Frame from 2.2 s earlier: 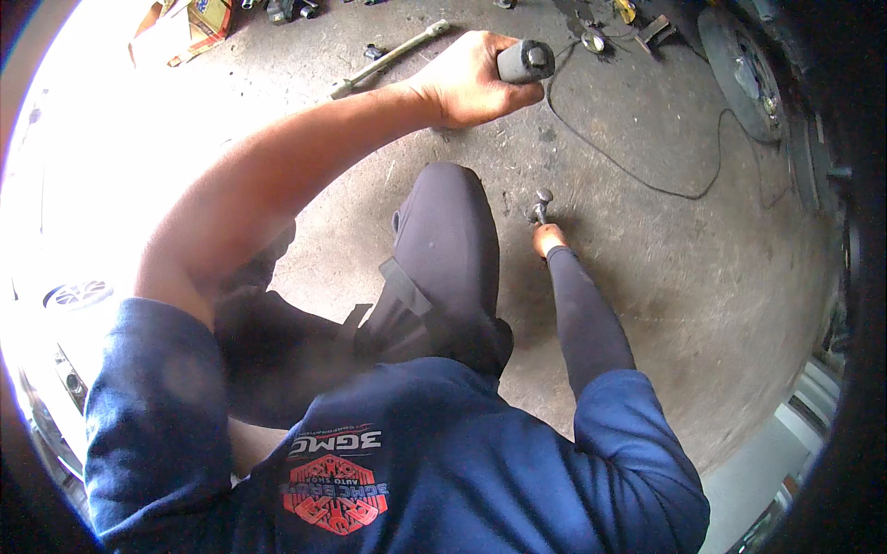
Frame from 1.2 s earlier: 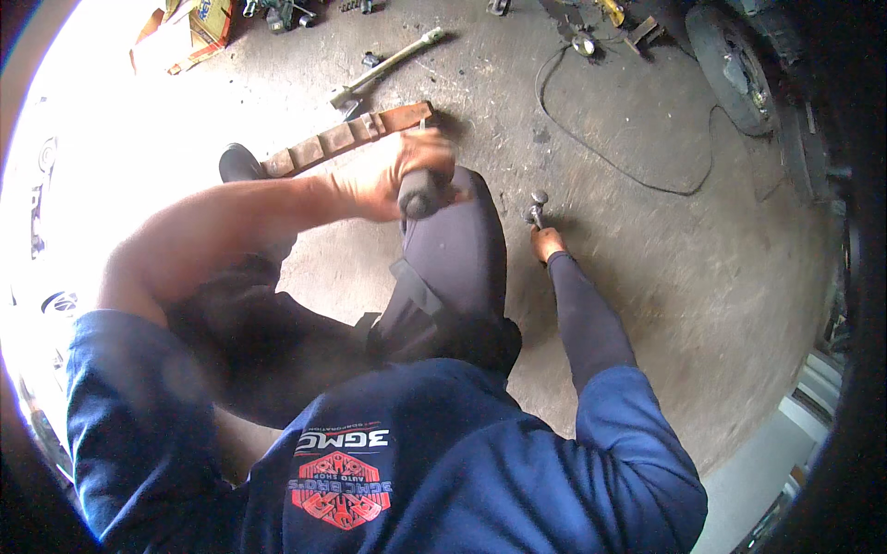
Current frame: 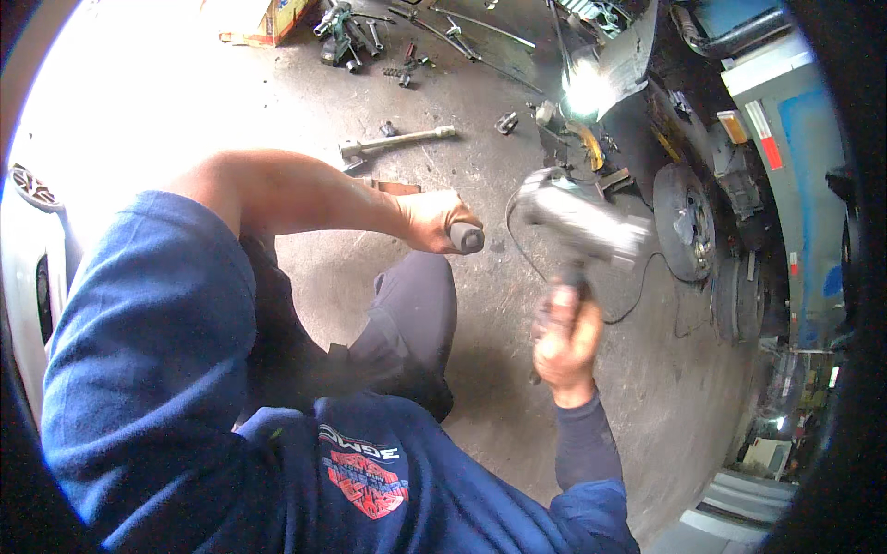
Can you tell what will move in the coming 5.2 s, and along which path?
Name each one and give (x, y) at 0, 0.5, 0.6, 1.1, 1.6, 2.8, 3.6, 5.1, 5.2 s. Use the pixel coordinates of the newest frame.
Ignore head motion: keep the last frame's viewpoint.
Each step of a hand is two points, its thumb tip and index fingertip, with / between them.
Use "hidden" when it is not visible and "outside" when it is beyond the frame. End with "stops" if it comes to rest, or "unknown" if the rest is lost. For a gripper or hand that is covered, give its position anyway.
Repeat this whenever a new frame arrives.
metal sledge hammer: (575, 260) (599, 245) (642, 258) (535, 263) (472, 301) (427, 279) stops
pry bar with dark handle: (463, 235) (457, 248) (457, 241) (458, 205) (465, 227) (415, 169) (417, 181) hidden (371, 125)
rusty leaf spring: (381, 187) (381, 187) (381, 187) hidden hidden (261, 185) (267, 187) (260, 173) (261, 171)
left hand: (465, 252)/(461, 240) (449, 258)/(457, 253) (450, 257)/(455, 250) (467, 231)/(448, 220) (471, 247)/(460, 233) (328, 206)/(321, 184) (321, 200)/(317, 185) (324, 192)/(317, 176) (323, 194)/(317, 177)
right hand: (564, 298)/(554, 294) (587, 267)/(572, 294) (623, 285)/(594, 308) (521, 286)/(525, 299) (474, 298)/(496, 301) (443, 110)/(440, 146) (455, 140)/(449, 166) unknown

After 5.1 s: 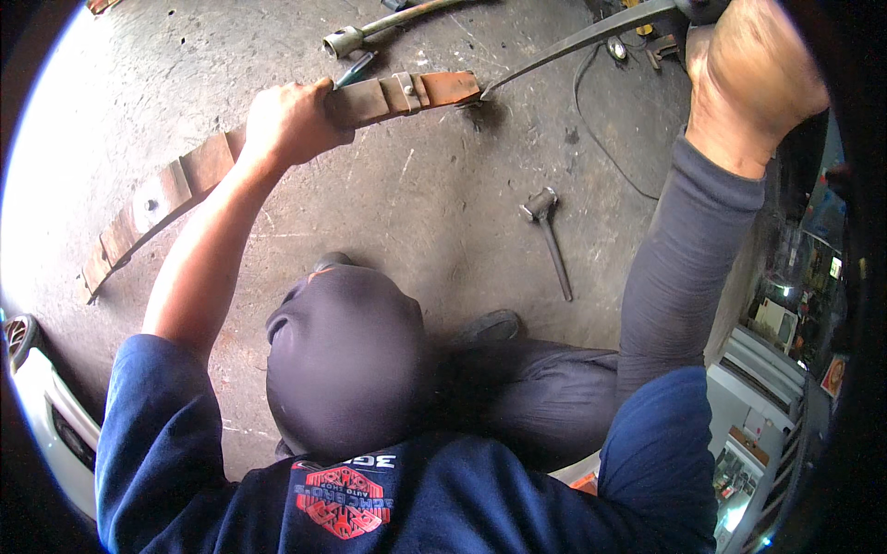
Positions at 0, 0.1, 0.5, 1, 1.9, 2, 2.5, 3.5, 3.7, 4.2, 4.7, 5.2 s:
metal sledge hammer: (547, 229) (547, 229) (547, 229) (556, 227) (647, 143) (529, 142) (684, 136) (516, 188) (514, 192) (526, 240) stops
pry bar with dark handle: hidden outside (576, 97) (573, 125) (573, 125) (573, 125) (573, 125) (573, 125) (573, 125) (522, 107) (727, 70) (786, 140)
rusty leaf spring: (229, 150) (230, 152) (230, 151) (228, 149) (241, 131) (238, 131) (240, 130) (231, 137) (229, 138) (220, 148) (244, 173) (234, 171)
left hand: (346, 127)/(323, 105) (346, 131)/(322, 107) (345, 128)/(322, 106) (344, 132)/(320, 106) (332, 131)/(316, 106) (329, 135)/(315, 108) (332, 133)/(313, 106) (334, 128)/(312, 101) (332, 134)/(312, 106) (337, 133)/(318, 106) (370, 147)/(351, 120) (370, 150)/(349, 119)

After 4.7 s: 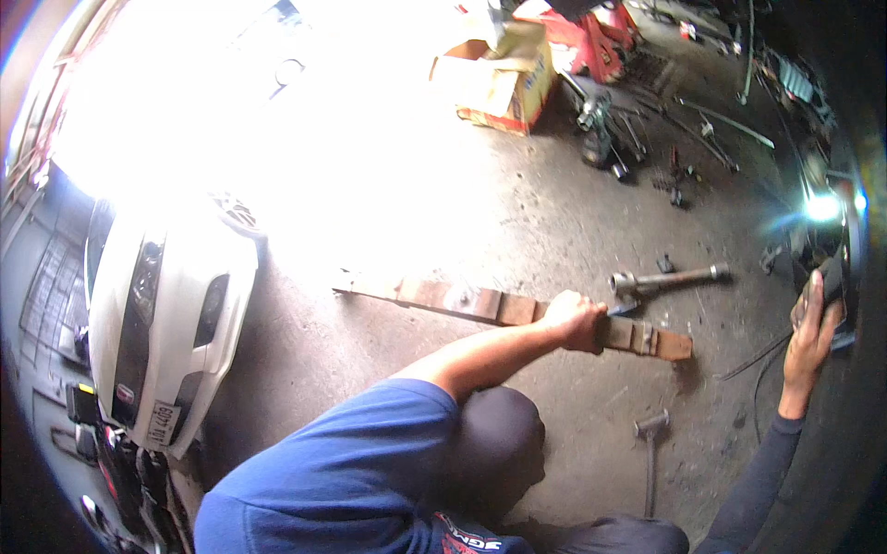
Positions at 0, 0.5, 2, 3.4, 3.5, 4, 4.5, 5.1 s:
metal sledge hammer: (651, 446) (651, 446) (651, 446) (651, 446) (651, 446) (648, 434) (744, 484) hidden
pry bar with dark handle: (783, 339) (774, 379) (744, 355) (734, 484) (739, 468) (762, 449) hidden hidden
rusty leaf spring: (513, 310) (506, 319) (544, 311) hidden hidden hidden (815, 312) (815, 312)
left hand: (594, 343)/(592, 319) (593, 344)/(591, 317) (587, 325)/(583, 297) (716, 496)/(735, 460) (722, 489)/(736, 461) (750, 474)/(758, 451) (724, 470)/(732, 448) (722, 442)/(717, 419)
right hand: (809, 295)/(814, 264) (826, 339)/(818, 317) (788, 316)/(802, 319) (698, 415)/(713, 388) (672, 423)/(690, 400) (635, 452)/(650, 442) (697, 505)/(681, 520) unknown

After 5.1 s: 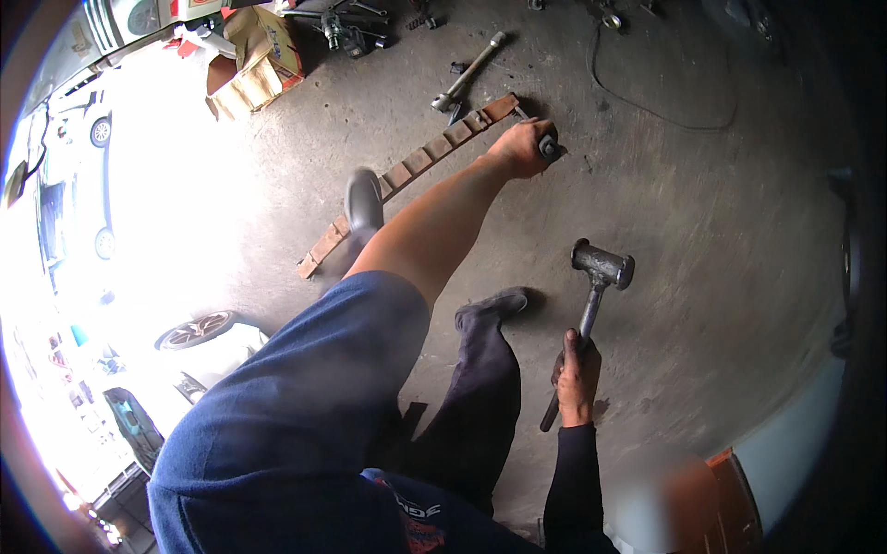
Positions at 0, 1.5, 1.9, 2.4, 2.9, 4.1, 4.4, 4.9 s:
metal sledge hammer: (592, 305) (608, 276) (601, 264) (591, 248) (570, 235) (582, 346) (687, 545) (598, 298)
pry bar with dark handle: (543, 140) (578, 151) (583, 152) (582, 95) (583, 121) (570, 151) (578, 147) (573, 107)
left hand: (561, 155)/(548, 145) (574, 172)/(586, 161) (580, 164)/(588, 152) (579, 119)/(581, 104) (584, 142)/(586, 131) (568, 169)/(574, 160) (573, 162)/(582, 152) (591, 126)/(578, 120)
right hand: (568, 332)/(565, 353) (561, 301)/(563, 299) (596, 314)/(584, 307) (573, 268)/(543, 280) (549, 256)/(525, 269) (544, 287)/(570, 289) outside (572, 304)/(553, 306)

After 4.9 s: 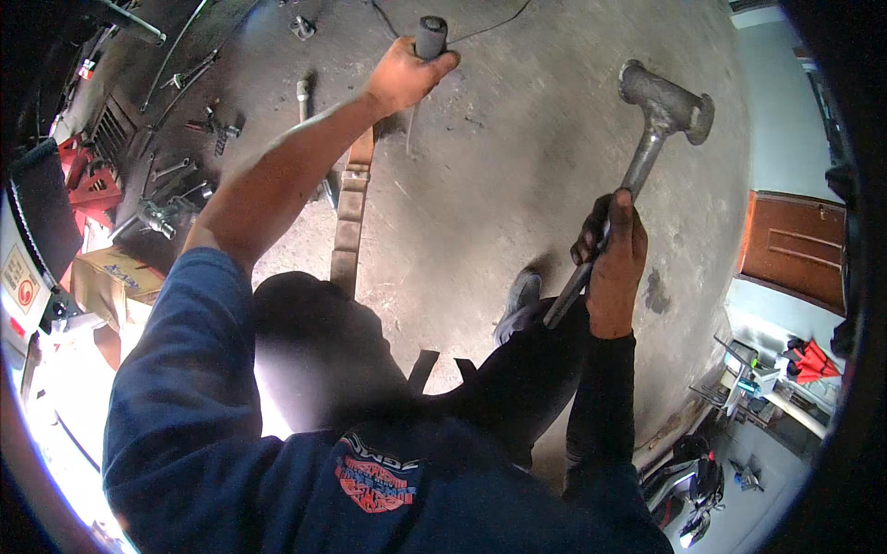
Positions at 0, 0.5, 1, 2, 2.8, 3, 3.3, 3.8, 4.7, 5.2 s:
metal sledge hammer: (644, 155) (601, 133) (588, 118) (743, 181) (586, 122) (580, 110) (507, 123) (535, 132) (584, 151) (563, 98)
pry bar with dark handle: (424, 62) (438, 63) (455, 68) (456, 82) (434, 55) (442, 66) (455, 81) (457, 79) (439, 61) (458, 79)
left hand: (456, 61)/(437, 71) (461, 76)/(447, 72) (475, 85)/(456, 82) (469, 101)/(461, 90) (454, 72)/(438, 75) (460, 82)/(444, 82) (470, 96)/(458, 89) (467, 98)/(459, 91) (458, 78)/(435, 77) (470, 102)/(459, 94)
right hand: (625, 192)/(603, 222) (596, 173)/(573, 211) (588, 162)/(561, 200) (761, 134)/(694, 157) (578, 156)/(566, 203) (574, 150)/(562, 199) (505, 160)/(507, 200) unknown

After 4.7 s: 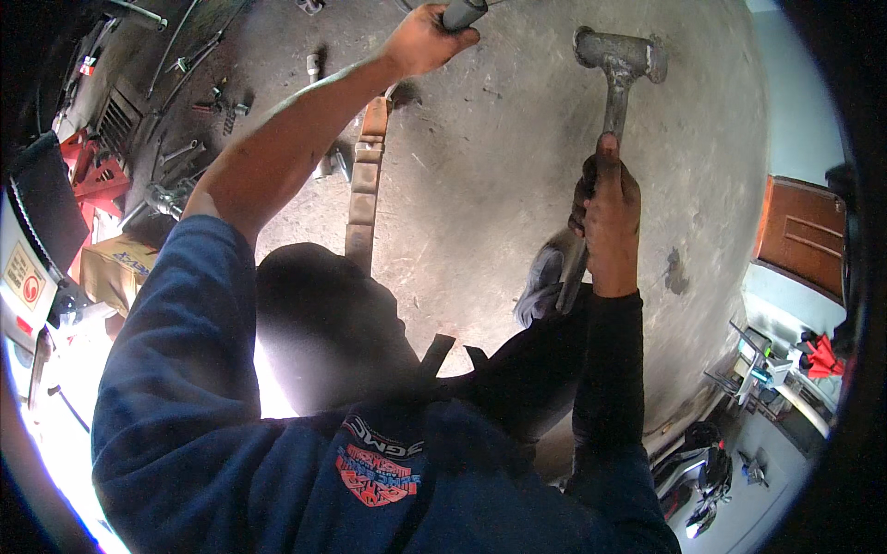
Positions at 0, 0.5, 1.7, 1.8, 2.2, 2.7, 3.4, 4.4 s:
metal sledge hammer: (615, 104) (593, 44) (534, 100) (568, 91) (647, 103) (588, 158) (568, 145) (568, 145)
pry bar with dark handle: (455, 19) (476, 38) (492, 108) (488, 108) (414, 37) (333, 135) (437, 145) (480, 118)
rusty leaf spring: (362, 215) (362, 215) (362, 215) (362, 215) (362, 215) (362, 215) (362, 215) (324, 231)
left hand: (475, 37)/(451, 36) (489, 60)/(476, 53) (495, 92)/(481, 81) (503, 104)/(493, 87) outside (284, 87)/(297, 82) (413, 215)/(359, 201) (339, 260)/(312, 243)
right hand: (608, 137)/(596, 184) (594, 86)/(576, 150) (640, 121)/(617, 145) (590, 134)/(581, 164) (641, 131)/(646, 162) (597, 168)/(608, 162) (436, 143)/(443, 156) (507, 89)/(518, 74)

